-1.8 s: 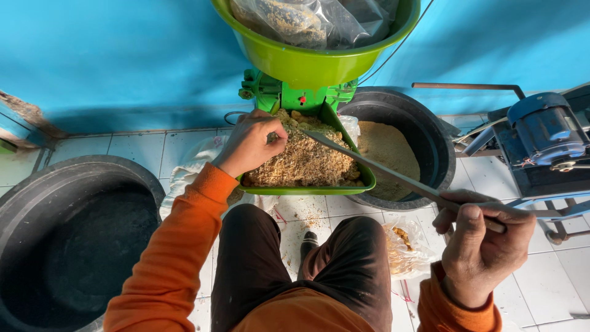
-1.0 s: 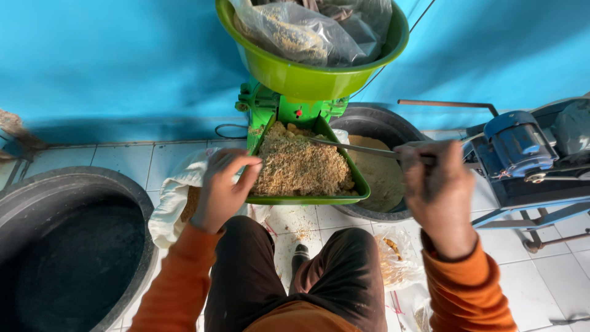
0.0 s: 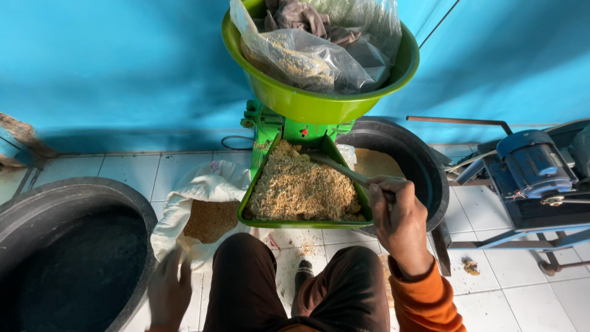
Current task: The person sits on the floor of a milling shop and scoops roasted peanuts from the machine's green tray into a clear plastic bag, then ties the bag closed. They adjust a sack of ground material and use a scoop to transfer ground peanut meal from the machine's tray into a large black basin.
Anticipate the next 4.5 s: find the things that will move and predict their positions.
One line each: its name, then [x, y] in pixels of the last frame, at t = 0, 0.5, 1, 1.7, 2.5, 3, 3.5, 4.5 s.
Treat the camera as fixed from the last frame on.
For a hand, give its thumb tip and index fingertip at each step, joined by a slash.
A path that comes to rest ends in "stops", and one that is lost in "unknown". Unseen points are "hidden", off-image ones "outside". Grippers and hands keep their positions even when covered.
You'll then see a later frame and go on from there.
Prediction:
long metal spatula: [348, 172] [352, 170] [367, 168] [337, 172] [397, 186] [393, 205] [428, 203] [398, 220]
left hand: [188, 262]/[181, 248] [288, 160]/[279, 168] [295, 155]/[293, 152] [275, 172]/[282, 151] [280, 176]/[278, 162] [279, 176]/[277, 160] [286, 185]/[284, 170] [299, 215]/[291, 176]
right hand: [369, 182]/[378, 182] [382, 179]/[392, 180] [392, 167]/[403, 166] [361, 191]/[368, 189] [462, 208]/[472, 217] [480, 237]/[478, 245] [516, 256]/[510, 258] [431, 244]/[428, 247]

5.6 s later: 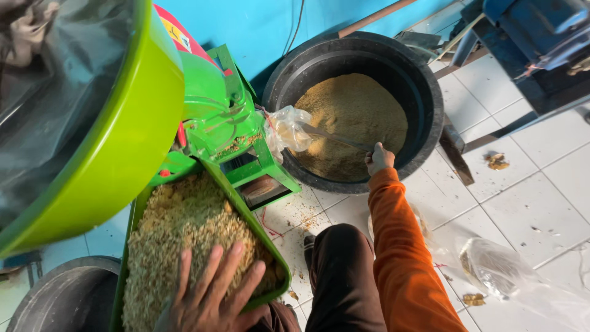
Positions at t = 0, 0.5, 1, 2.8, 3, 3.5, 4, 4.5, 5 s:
long metal spatula: [336, 138] [295, 133] [312, 125] hidden [309, 125] [299, 130] [311, 127] [359, 127] [349, 133]
right hand: [380, 138]/[375, 143] [295, 121]/[288, 123] [331, 117]/[329, 121] [277, 118]/[276, 123] [331, 116]/[332, 120] [301, 124]/[295, 118] [330, 116]/[331, 118] [393, 124]/[400, 129] [383, 127]/[387, 133]

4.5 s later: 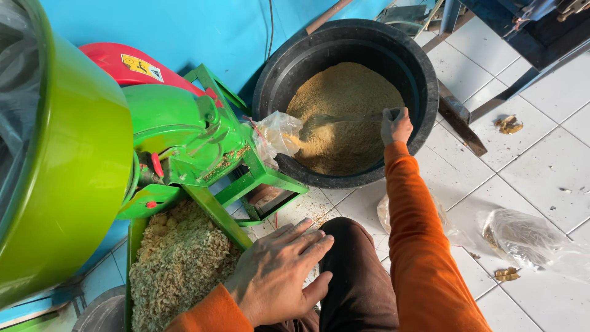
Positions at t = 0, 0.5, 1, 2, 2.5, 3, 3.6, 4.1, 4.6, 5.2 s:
long metal spatula: [350, 117] [341, 125] [396, 128] [305, 134] [331, 126] [359, 118] [368, 151] [314, 169] [311, 167] [314, 162]
left hand: [326, 276]/[329, 237] [325, 275]/[326, 240] [326, 275]/[327, 241] [318, 283]/[322, 249] [319, 282]/[318, 248] [323, 277]/[328, 239] [327, 269]/[332, 232] stops
right hand: [384, 107]/[392, 111] [374, 112]/[380, 117] [406, 134]/[408, 134] [336, 120]/[337, 125] [260, 125]/[261, 130] [394, 108]/[400, 111] [385, 162]/[380, 156] [325, 171]/[320, 161] [322, 173]/[320, 162] [325, 167]/[323, 158]

